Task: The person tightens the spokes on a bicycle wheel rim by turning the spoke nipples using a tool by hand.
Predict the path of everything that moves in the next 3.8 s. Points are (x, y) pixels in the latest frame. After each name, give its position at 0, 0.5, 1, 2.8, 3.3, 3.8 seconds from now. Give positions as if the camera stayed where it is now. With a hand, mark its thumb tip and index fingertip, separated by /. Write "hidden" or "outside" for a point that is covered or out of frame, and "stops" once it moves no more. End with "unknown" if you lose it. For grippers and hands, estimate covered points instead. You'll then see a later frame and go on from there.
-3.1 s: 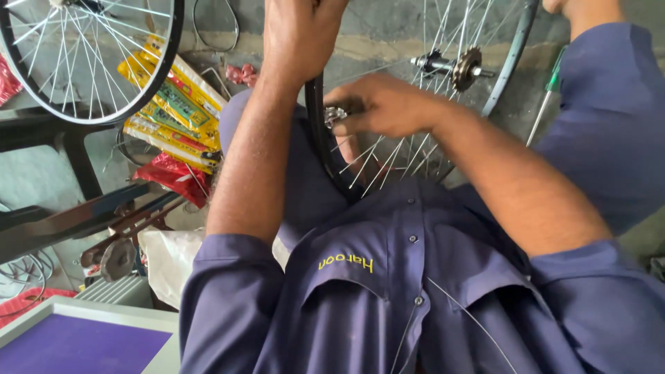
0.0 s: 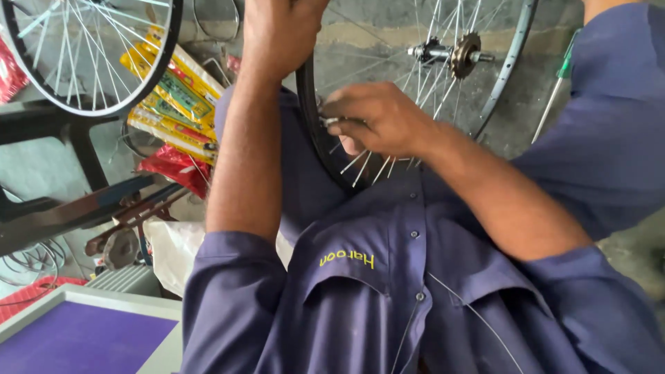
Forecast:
small round metal spoke wrench: (330, 121) (329, 107) (340, 129) (337, 128) (340, 127) (344, 147)
right hand: (337, 129)/(328, 114) (334, 133)/(337, 118) (340, 136)/(330, 121) (346, 138)/(340, 123) (346, 138)/(334, 117) (346, 154)/(342, 128)

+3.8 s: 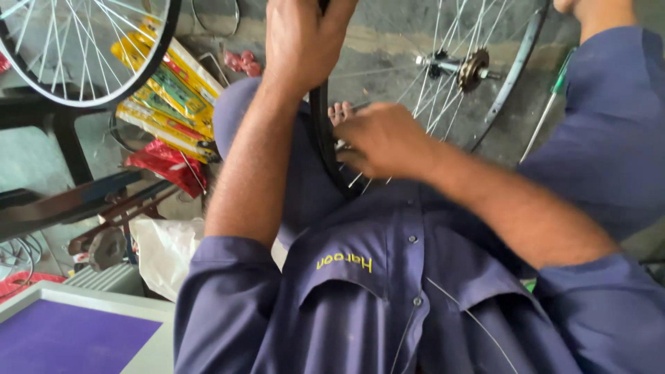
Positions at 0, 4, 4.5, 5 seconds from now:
small round metal spoke wrench: (342, 145) (336, 124) (332, 125) (329, 128)
right hand: (344, 152)/(341, 126) (335, 126)/(326, 110) (333, 137)/(332, 121) (331, 140)/(326, 117)

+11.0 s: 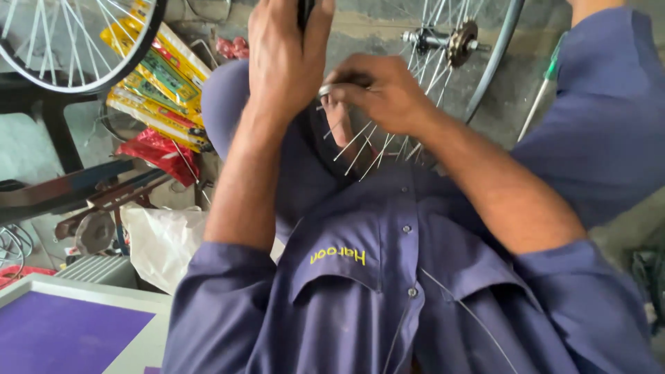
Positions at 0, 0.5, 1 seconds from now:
small round metal spoke wrench: (328, 90) (327, 124) (333, 126)
right hand: (337, 97)/(335, 84) (332, 132)/(326, 118) (342, 141)/(342, 126)

